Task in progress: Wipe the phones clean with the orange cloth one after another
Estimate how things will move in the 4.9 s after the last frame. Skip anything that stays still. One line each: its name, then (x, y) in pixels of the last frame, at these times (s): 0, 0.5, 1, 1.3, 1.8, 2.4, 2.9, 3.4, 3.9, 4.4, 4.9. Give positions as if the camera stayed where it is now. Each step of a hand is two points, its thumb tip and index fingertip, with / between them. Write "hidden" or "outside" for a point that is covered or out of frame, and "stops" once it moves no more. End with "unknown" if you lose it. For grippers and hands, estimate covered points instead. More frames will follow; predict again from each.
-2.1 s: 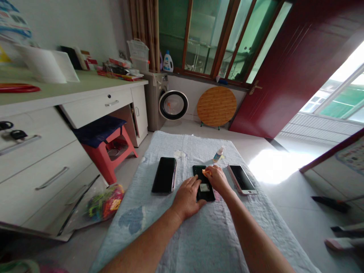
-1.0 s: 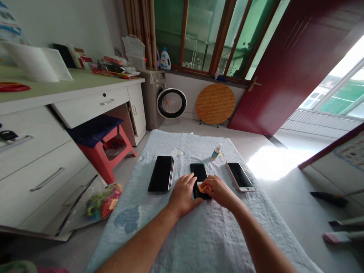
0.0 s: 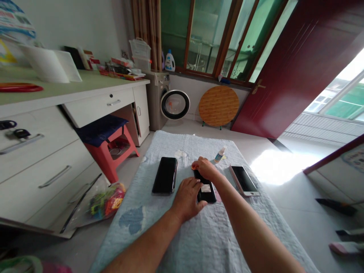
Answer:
orange cloth: (194, 167) (194, 166) (193, 164) (201, 162) (209, 172) (217, 197) (215, 200) (214, 200) (213, 200) (210, 193) (203, 180)
left hand: (205, 203)/(205, 186) (205, 203)/(203, 185) (205, 202)/(203, 185) (206, 202)/(204, 185) (207, 204)/(204, 185) (206, 202)/(204, 185) (197, 190)/(204, 184) (198, 191)/(205, 185) (195, 190)/(204, 184) (206, 202)/(203, 180) (205, 202)/(202, 174)
right hand: (197, 167)/(193, 169) (197, 180)/(194, 181) (194, 165)/(192, 167) (202, 163)/(199, 165) (212, 172)/(209, 173) (221, 198)/(216, 200) (219, 201)/(215, 203) (200, 200)/(198, 201) (218, 202)/(213, 204) (211, 193)/(208, 197) (205, 181)/(200, 183)

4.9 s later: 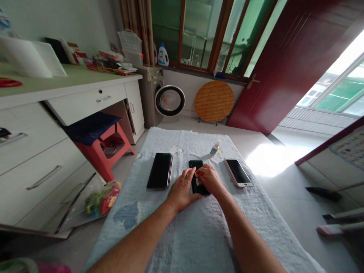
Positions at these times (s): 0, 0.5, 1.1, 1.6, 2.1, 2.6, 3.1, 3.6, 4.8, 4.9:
orange cloth: (198, 174) (202, 185) (205, 171) (218, 199) (211, 181) (211, 188) (206, 171) (209, 176) (204, 172) (200, 179)
left hand: (200, 195)/(197, 168) (201, 196)/(199, 177) stops
right hand: (200, 175)/(196, 177) (207, 189)/(201, 190) (207, 169)/(205, 172) (212, 191)/(213, 195) (211, 173)/(210, 173) (211, 181)/(209, 183) (208, 168)/(205, 167) (210, 177)/(207, 177) (206, 177)/(202, 176) (203, 181)/(197, 183)

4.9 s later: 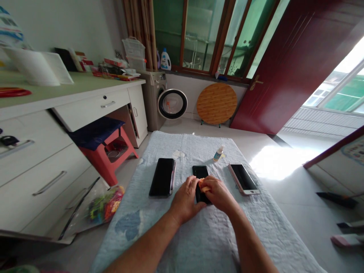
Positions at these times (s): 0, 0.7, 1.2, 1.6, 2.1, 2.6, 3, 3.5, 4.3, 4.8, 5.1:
black phone with white sticker: (201, 184) (202, 187) (202, 186) (204, 185) (204, 184) (204, 185) (203, 184) (202, 184) (204, 187) (205, 191) (204, 187)
orange cloth: (204, 186) (200, 170) (203, 172) (201, 165) (199, 164) (207, 174) (211, 194) (207, 187) (193, 166) (192, 176) (193, 172)
left hand: (204, 204)/(202, 182) (205, 205)/(204, 188) (204, 205)/(203, 189) (205, 205)/(204, 189) (205, 205)/(203, 188) (204, 204)/(203, 188) (204, 205)/(203, 187) (204, 203)/(203, 187) (204, 203)/(201, 189) stops
right hand: (207, 188)/(201, 191) (200, 176)/(196, 172) (204, 177)/(199, 172) (205, 169)/(199, 167) (201, 166)/(196, 166) (209, 174)/(205, 175) (215, 197)/(209, 198) (207, 189)/(203, 192) (195, 167)/(191, 169) (196, 176)/(187, 170) (196, 171)/(192, 174)

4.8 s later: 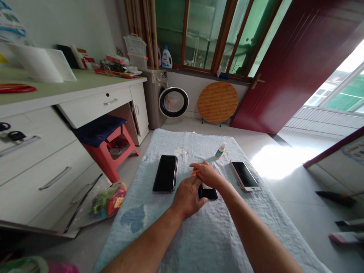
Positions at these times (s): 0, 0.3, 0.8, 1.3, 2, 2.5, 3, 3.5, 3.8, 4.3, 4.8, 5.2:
black phone with white sticker: (207, 187) (206, 184) (205, 184) (201, 183) (200, 183) (204, 174) (205, 181) (204, 173) (205, 174) (204, 173) (205, 175) (206, 180)
orange cloth: (195, 173) (196, 169) (199, 168) hidden hidden (199, 198) (209, 176) hidden hidden hidden hidden (206, 204)
left hand: (206, 199)/(205, 185) (206, 199)/(204, 187) (209, 199)/(202, 174) (205, 197)/(196, 167) (205, 197)/(197, 167) (201, 199)/(200, 169) (202, 200)/(201, 169) (200, 199)/(203, 175) (198, 194)/(203, 180) (195, 188)/(201, 173) (196, 188)/(201, 172) (204, 193)/(205, 182)
right hand: (199, 172)/(189, 167) (199, 168)/(194, 171) (202, 169)/(197, 171) (196, 181)/(194, 184) (195, 179)/(194, 182) (202, 198)/(198, 203) (211, 177)/(207, 178) (200, 191)/(197, 196) (201, 197)/(198, 200) (199, 189)/(197, 193) (200, 195)/(200, 201) (210, 204)/(207, 208)

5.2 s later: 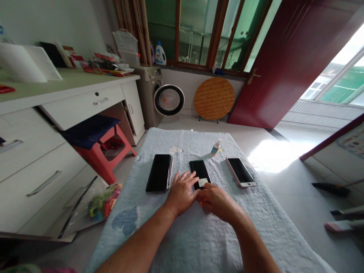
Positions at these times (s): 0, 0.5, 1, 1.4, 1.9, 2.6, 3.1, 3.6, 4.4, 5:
orange cloth: (201, 202) (217, 194) (199, 181) (208, 178) (213, 192) (196, 171) (206, 171) (216, 174) (216, 173) (223, 179)
left hand: (199, 191)/(201, 180) (201, 194)/(200, 180) (204, 198)/(198, 172) (203, 197)/(199, 175) (202, 197)/(200, 180) (202, 197)/(202, 178) (201, 197)/(201, 180) (199, 191)/(198, 177) (200, 191)/(197, 179) (203, 197)/(199, 181)
right hand: (205, 202)/(202, 207) (220, 193)/(220, 195) (200, 181)/(197, 182) (210, 177)/(208, 181) (215, 189)/(215, 193) (201, 178)/(194, 174) (208, 173)/(202, 170) (217, 175)/(215, 173) (216, 174)/(213, 171) (207, 179)/(205, 173)

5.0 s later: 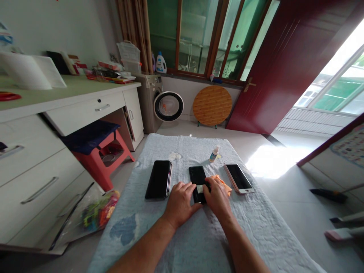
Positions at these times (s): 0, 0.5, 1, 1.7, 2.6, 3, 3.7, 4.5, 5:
black phone with white sticker: (199, 184) (197, 180) (196, 177) (196, 180) (239, 171) (238, 174) (238, 174) (237, 175) (241, 178)
orange cloth: (223, 185) (223, 185) (223, 185) (223, 185) (223, 185) (223, 185) (223, 185) (223, 185) (215, 182)
left hand: (203, 204)/(198, 187) (201, 203)/(199, 186) (194, 193)/(198, 190) (186, 191)/(193, 188) (190, 194)/(194, 192) (190, 195)/(195, 192) (190, 195)/(195, 192) (190, 195)/(195, 192) (172, 175)/(169, 164)
right hand: (206, 185)/(204, 180) (200, 180)/(198, 178) (197, 185)/(197, 178) (196, 192)/(201, 179) (235, 177)/(244, 168) (237, 181)/(244, 172) (236, 180)/(244, 172) (236, 179)/(245, 170) (214, 187)/(212, 175)

